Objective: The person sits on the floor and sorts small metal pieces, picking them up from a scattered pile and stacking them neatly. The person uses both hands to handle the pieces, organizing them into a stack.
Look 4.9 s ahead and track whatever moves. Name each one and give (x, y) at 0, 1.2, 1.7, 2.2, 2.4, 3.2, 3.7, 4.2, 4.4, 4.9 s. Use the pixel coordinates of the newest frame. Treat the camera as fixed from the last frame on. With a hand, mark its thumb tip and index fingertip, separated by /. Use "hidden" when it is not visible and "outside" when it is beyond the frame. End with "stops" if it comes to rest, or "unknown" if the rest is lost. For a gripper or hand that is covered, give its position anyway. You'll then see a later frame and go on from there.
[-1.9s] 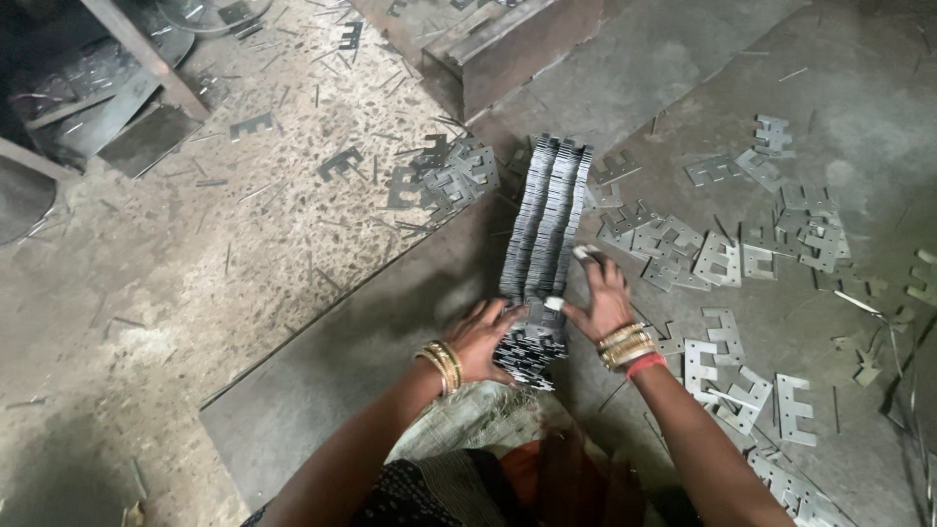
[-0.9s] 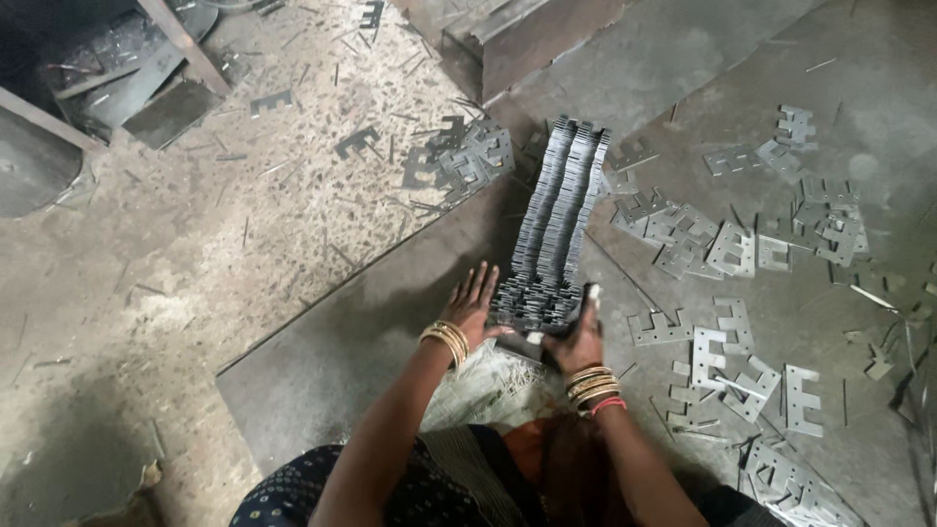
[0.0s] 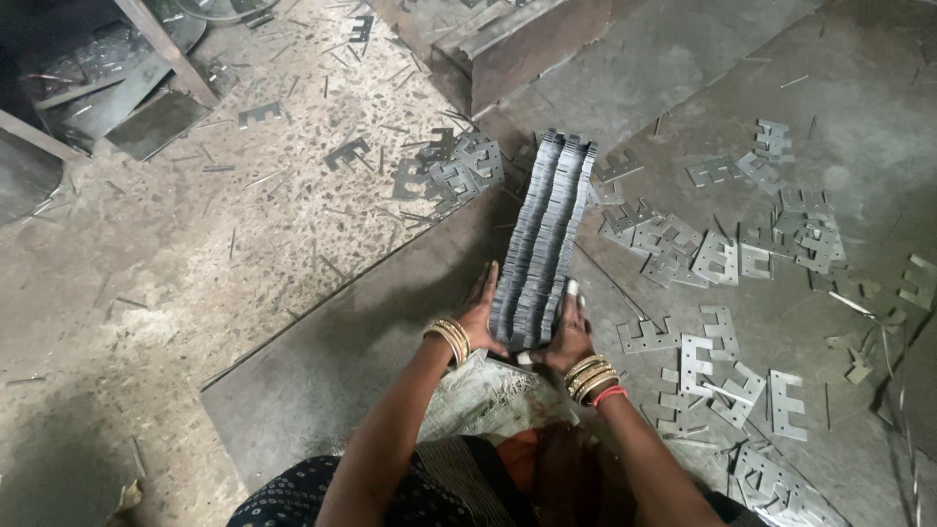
small bunch of E-shaped metal plates: hidden hidden (687, 339) (691, 370) (693, 372) (685, 358) (674, 337) (674, 328) (662, 320) (639, 303)
E-shaped metal plate: (788, 405) (810, 422) (846, 416) (823, 429) (778, 398) hidden hidden hidden hidden hidden
E-shaped metal plate: (719, 332) (719, 332) (719, 332) (719, 332) (719, 332) (719, 332) (719, 332) (719, 332) (738, 328) (738, 321)
E-shaped metal plate: (741, 395) (741, 395) (741, 395) (741, 395) (741, 395) (741, 395) (716, 357) hidden hidden hidden
left hand: (508, 357)/(491, 264) (663, 368)/(658, 347) (684, 354)/(681, 338) (702, 374)/(702, 354) (703, 357)/(700, 359) (698, 342)/(695, 342) (688, 323)/(691, 316) (649, 285)/(682, 301) (649, 276)/(690, 302) (637, 266)/(659, 276)
right hand: (527, 359)/(570, 291) (824, 418)/(836, 402) (830, 404)/(852, 399) (824, 420)/(848, 419) (788, 386)/(800, 379) (789, 376)/(804, 366) (718, 368)/(753, 354) (727, 342)/(735, 318) (742, 334)/(771, 311) (720, 314)/(750, 308)

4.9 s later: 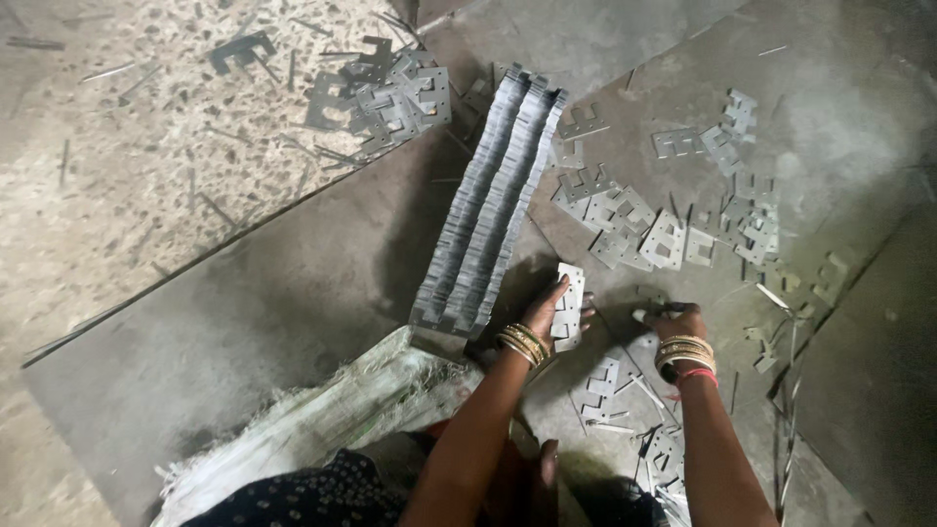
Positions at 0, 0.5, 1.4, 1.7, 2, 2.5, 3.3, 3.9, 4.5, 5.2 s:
small bunch of E-shaped metal plates: (567, 306) (555, 286) (559, 281) (555, 289) (555, 292) (558, 300) (558, 301) (564, 307) (562, 301) (562, 297)
left hand: (571, 266)/(592, 277) (557, 253)/(574, 257) (565, 258)/(578, 263) (562, 268)/(564, 269) (557, 265)/(559, 262) (546, 260)/(571, 288) (544, 263)/(573, 284) (556, 268)/(568, 282) (547, 267)/(571, 286) (555, 271)/(576, 284)
right hand: (643, 314)/(672, 308) (590, 213)/(603, 196) (588, 196)/(601, 183) (606, 263)/(617, 254) (597, 257)/(618, 244) (593, 321)/(607, 291) (600, 302)/(616, 267) (634, 287)/(673, 268) (627, 274)/(643, 259) (643, 269)/(649, 246)

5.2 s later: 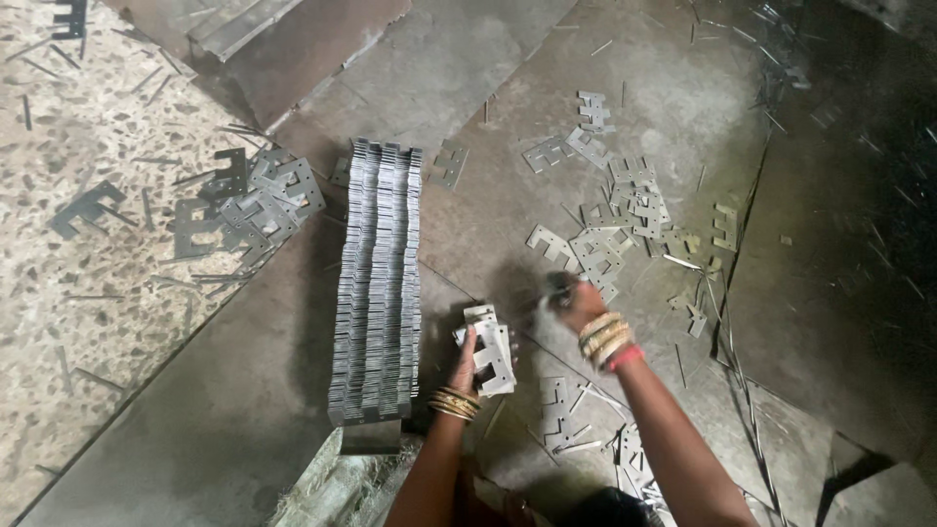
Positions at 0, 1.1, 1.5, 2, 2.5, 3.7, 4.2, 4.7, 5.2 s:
small bunch of E-shaped metal plates: (488, 351) (493, 354) (494, 355) (494, 358) (492, 353) (511, 271) stops
E-shaped metal plate: (591, 111) (591, 111) (591, 111) (591, 111) (591, 111) (591, 111) (591, 111) (596, 102) (633, 213)
E-shaped metal plate: (589, 146) (589, 146) (589, 146) (589, 146) (589, 146) (589, 146) (589, 146) (586, 131) (567, 190)
left hand: (471, 329)/(498, 333) (490, 332)/(502, 332) (493, 331)/(505, 333) (491, 336)/(507, 341) (472, 328)/(488, 334) (523, 264)/(511, 261) (516, 263)/(501, 259) (524, 265)/(513, 261) (516, 258)/(505, 260)
right hand: (550, 300)/(549, 275) (590, 340)/(592, 321) (615, 357)/(606, 346) (600, 347)/(591, 313) (572, 338)/(567, 318) (653, 159)/(679, 155) (598, 209)/(600, 187) (565, 109)/(592, 88) (558, 207)/(562, 190)

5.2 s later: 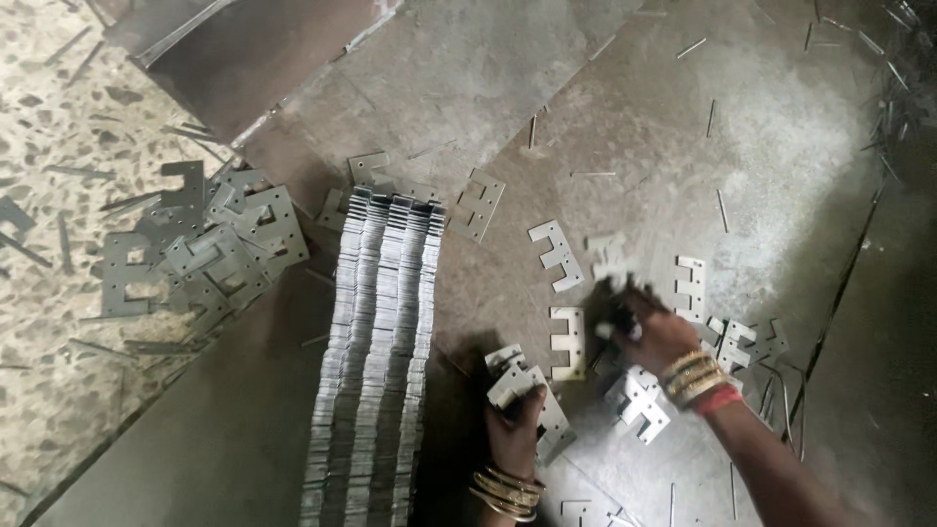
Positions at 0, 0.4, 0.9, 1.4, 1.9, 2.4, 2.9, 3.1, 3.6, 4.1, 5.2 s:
small bunch of E-shaped metal plates: (527, 398) (508, 399) (526, 442) outside outside outside outside outside outside outside outside
E-shaped metal plate: (476, 205) (468, 208) (578, 319) hidden hidden hidden hidden hidden hidden hidden hidden
left hand: (539, 392)/(523, 380) (522, 390)/(508, 371) (533, 428)/(508, 396) outside outside outside outside outside outside/(536, 525) outside outside
right hand: (606, 329)/(615, 299) (477, 248)/(462, 208) (600, 379)/(602, 340) (617, 483)/(619, 453) outside outside outside outside outside/(704, 490) outside/(702, 519) outside

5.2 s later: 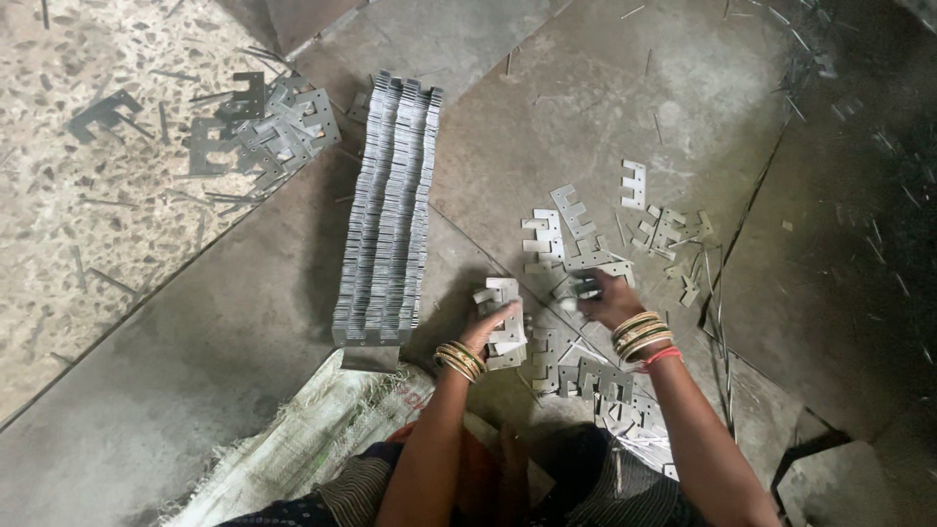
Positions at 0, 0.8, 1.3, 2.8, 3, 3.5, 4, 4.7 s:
left hand: (508, 306)/(514, 299) (513, 313)/(510, 300) (504, 300)/(506, 294) (506, 306)/(505, 296) (508, 312)/(509, 296) (508, 312)/(508, 303) (509, 304)/(509, 297) (489, 289)/(498, 295)
right hand: (576, 306)/(573, 276) (615, 294)/(603, 267) (588, 298)/(581, 292) (548, 324)/(552, 315) (530, 317)/(533, 319) (611, 328)/(619, 322) (606, 306)/(617, 278) (563, 316)/(532, 294)

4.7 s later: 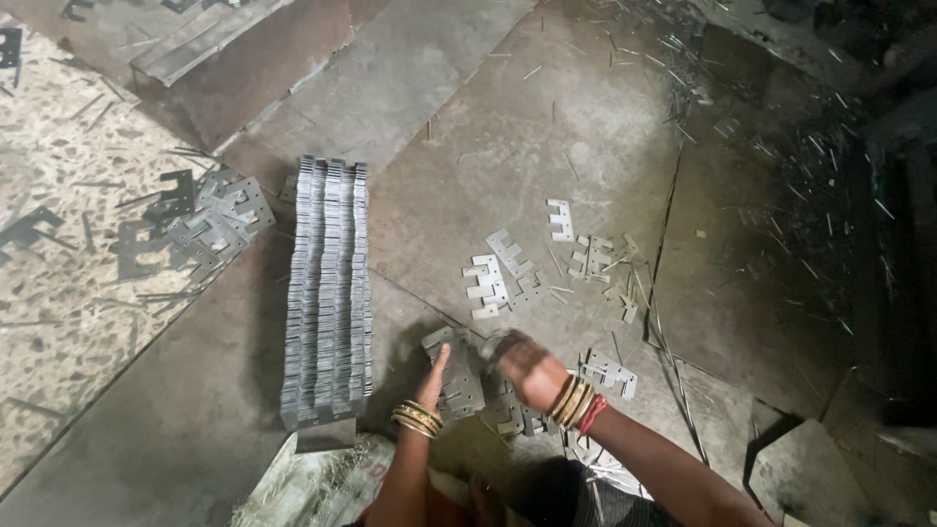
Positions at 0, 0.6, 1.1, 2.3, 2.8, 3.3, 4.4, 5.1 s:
left hand: (445, 348)/(456, 351) (464, 346)/(469, 345) (463, 348)/(471, 345) (471, 349)/(470, 336) (463, 347)/(466, 338) (466, 359)/(469, 347) (465, 352)/(478, 349) (462, 350)/(476, 344)
right hand: (516, 365)/(481, 349) (586, 250)/(602, 232) (559, 303)/(558, 278) (547, 292)/(571, 290) (538, 336)/(528, 323) (559, 355)/(580, 332) (497, 333)/(492, 301) (503, 321)/(500, 295)

